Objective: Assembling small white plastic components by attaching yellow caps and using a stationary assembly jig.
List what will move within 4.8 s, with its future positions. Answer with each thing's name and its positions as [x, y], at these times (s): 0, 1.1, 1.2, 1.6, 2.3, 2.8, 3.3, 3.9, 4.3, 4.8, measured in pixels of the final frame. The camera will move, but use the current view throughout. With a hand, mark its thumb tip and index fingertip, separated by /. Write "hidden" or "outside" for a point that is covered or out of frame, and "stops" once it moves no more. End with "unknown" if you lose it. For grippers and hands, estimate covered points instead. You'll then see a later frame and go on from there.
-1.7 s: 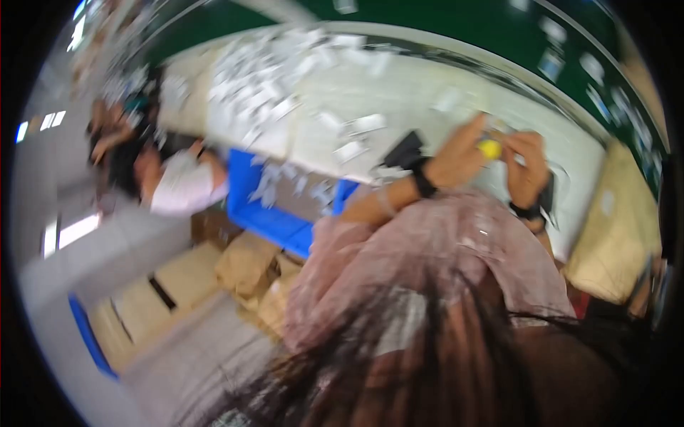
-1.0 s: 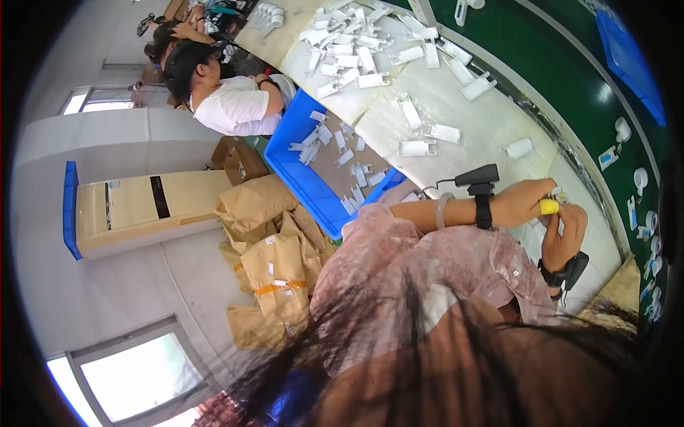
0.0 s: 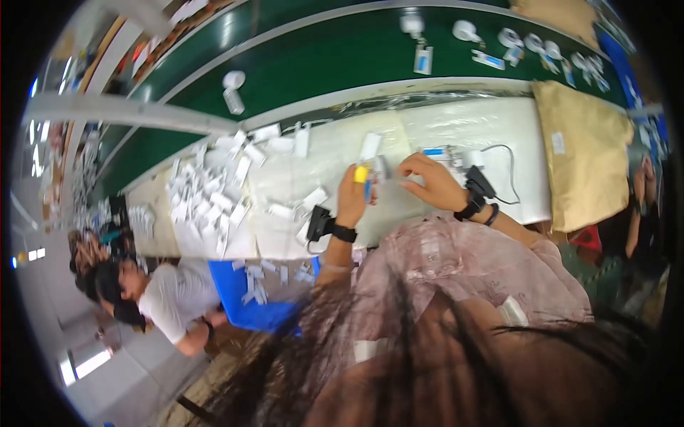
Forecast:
white mini fan assembly with blue battery: [374, 175] [366, 189] [366, 189] [366, 189] [304, 177] [297, 175] stops
white mini fan assembly with blue battery: [419, 47] [419, 47] [419, 47] [388, 41] [400, 162] [409, 197] [420, 211] [491, 166] [513, 157] [521, 169]
left hand: [361, 174]/[367, 170] [343, 183]/[341, 175] [343, 182]/[341, 174] [361, 171]/[357, 161] [349, 177]/[329, 157] [418, 213]/[417, 191] [427, 202]/[432, 185] [459, 174]/[462, 160] [474, 167]/[474, 151] [479, 184]/[485, 158]
right hand: [406, 184]/[402, 170] [428, 60]/[415, 48] [422, 57]/[408, 46] [398, 50]/[396, 48] [426, 163]/[418, 163] [424, 174]/[414, 173] [436, 189]/[427, 181] [473, 188]/[474, 181] [495, 159]/[493, 152] [496, 173]/[499, 168]

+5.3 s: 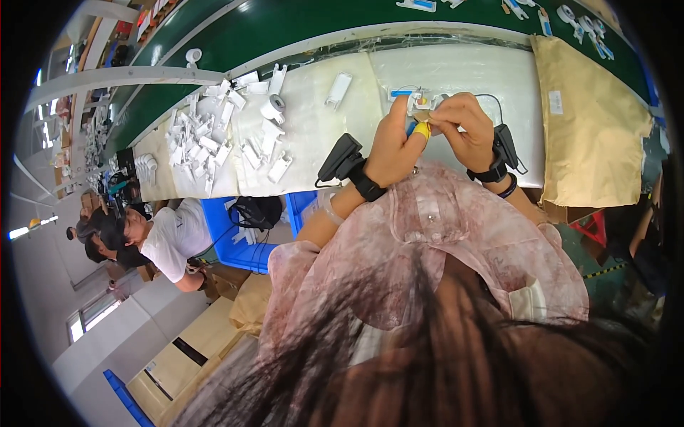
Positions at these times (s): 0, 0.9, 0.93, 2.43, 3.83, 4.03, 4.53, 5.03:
white mini fan assembly with blue battery: [420, 111] [404, 113] [403, 114] [282, 104] stops
white mini fan assembly with blue battery: [417, 4] hidden hidden [394, 86] [383, 108] [384, 109] [387, 107] [391, 108]
left hand: [413, 131]/[424, 110] [399, 122]/[401, 115] [397, 121]/[400, 115] [386, 84]/[367, 56] [381, 121]/[379, 100] [382, 120]/[380, 100] [388, 120]/[383, 95] [386, 117]/[383, 94]
right hand: [436, 121]/[434, 114] [412, 120]/[408, 114] [410, 121]/[405, 114] [393, 71]/[390, 70] [394, 110]/[388, 103] stops

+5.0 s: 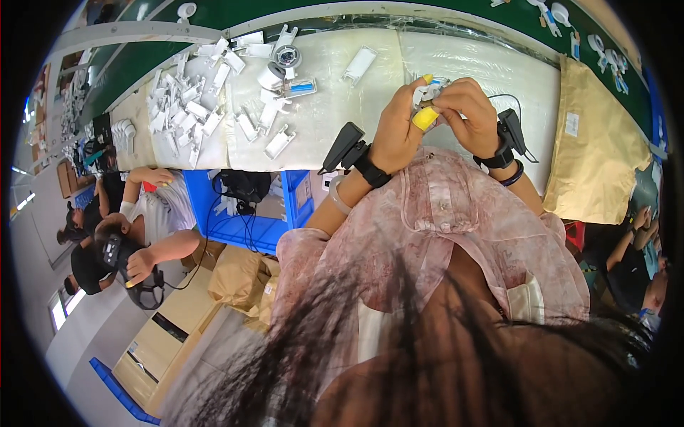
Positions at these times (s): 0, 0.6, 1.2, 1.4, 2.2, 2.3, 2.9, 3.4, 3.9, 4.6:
white mini fan assembly with blue battery: [426, 100] [429, 97] [312, 55] stops
white mini fan assembly with blue battery: outside outside outside outside [452, 72] [449, 79] [422, 84] [420, 82] [428, 93] [432, 95]
left hand: [425, 112]/[424, 86] [426, 109]/[431, 88] [283, 73]/[272, 64] [285, 77]/[272, 65] [446, 64]/[448, 47] [438, 66]/[447, 59] [401, 92]/[409, 78] [409, 101]/[417, 76] [422, 110]/[432, 83] [426, 115]/[432, 90]
right hand: [440, 108]/[438, 101] [440, 108]/[437, 101] [508, 13]/[504, 5] [506, 4]/outside [462, 68]/[467, 68] [463, 75]/[463, 75] [455, 106]/[451, 100] [446, 95]/[449, 88] [447, 107]/[447, 100] [448, 106]/[450, 101]

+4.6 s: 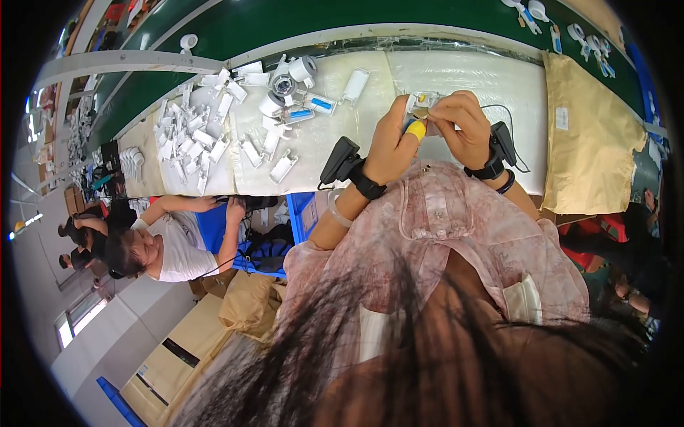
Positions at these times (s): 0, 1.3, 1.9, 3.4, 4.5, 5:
white mini fan assembly with blue battery: [420, 109] [367, 97] [330, 91] stops
white mini fan assembly with blue battery: [522, 11] [522, 11] [520, 9] [426, 98] [430, 112] [435, 113]
left hand: [415, 128]/[419, 103] [350, 95]/[354, 91] [338, 102]/[333, 87] [414, 112]/[417, 97] [425, 127]/[431, 113] [433, 125]/[438, 111]
right hand: [435, 117]/[435, 111] [465, 85]/[466, 72] [523, 26]/[520, 21] [450, 109]/[449, 101] [447, 118]/[445, 112] [451, 125]/[448, 119]

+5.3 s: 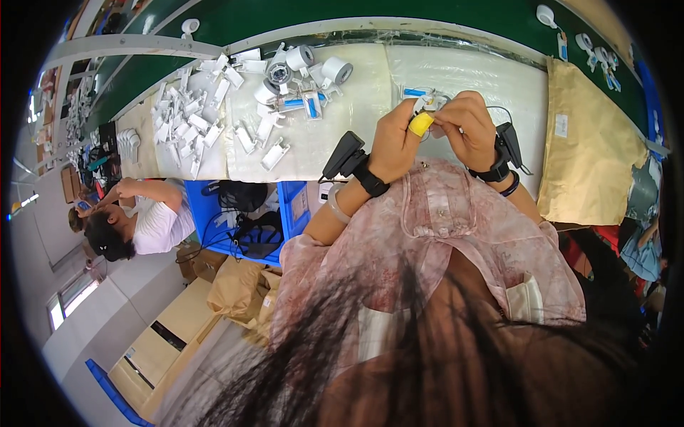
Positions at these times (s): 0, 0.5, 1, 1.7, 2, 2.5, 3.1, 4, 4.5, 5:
white mini fan assembly with blue battery: [429, 107] [351, 95] stops
white mini fan assembly with blue battery: [555, 29] [555, 29] [554, 32] [490, 38] [441, 72] [429, 97] [428, 102] [436, 108] stops
left hand: [424, 116]/[428, 115] [346, 89]/[336, 76] [360, 94]/[357, 82] [454, 86]/[451, 62] [448, 84]/[439, 63] [425, 90]/[432, 77] [417, 107]/[421, 94] [431, 129]/[438, 103] [435, 130]/[435, 109] [438, 129]/[433, 113]
right hand: [441, 120]/[440, 114] [490, 84]/[491, 75] [565, 49]/[560, 41] [510, 31]/[498, 23] [480, 64]/[460, 48] [460, 115]/[459, 118] [455, 109]/[457, 103] [449, 120]/[451, 112] stops

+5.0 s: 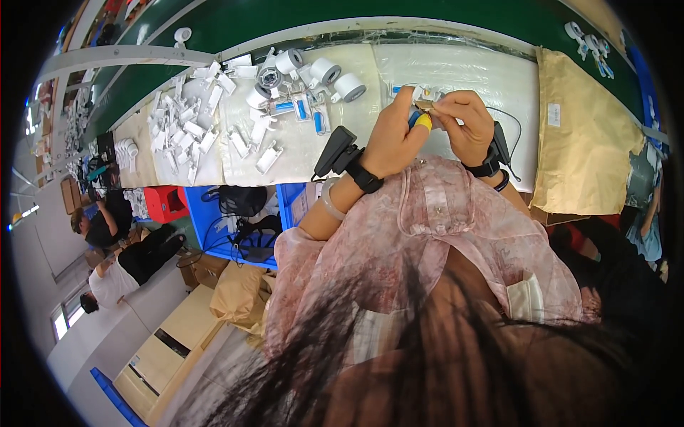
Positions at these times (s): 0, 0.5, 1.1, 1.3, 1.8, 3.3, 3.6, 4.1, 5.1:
white mini fan assembly with blue battery: [421, 105] [423, 106] [423, 107] [424, 107] [406, 111] [346, 91] [346, 91] [346, 91] hidden
white mini fan assembly with blue battery: [577, 36] [577, 36] [577, 36] [577, 36] [577, 36] [569, 37] [550, 24] [470, 52] [422, 102]
left hand: [423, 122]/[417, 107] [424, 123]/[417, 111] [430, 127]/[424, 107] [428, 120]/[426, 105] [394, 112]/[400, 112] [308, 100]/[301, 90] [337, 78]/[337, 69] [469, 75]/[455, 32] [421, 99]/[425, 95]
right hand: [435, 113]/[437, 104] [437, 114]/[438, 106] [437, 117]/[437, 107] [438, 116]/[437, 107] [429, 116]/[426, 105] [569, 54]/[570, 52] [553, 21]/[550, 16] [487, 45]/[465, 33] [451, 123]/[452, 116]

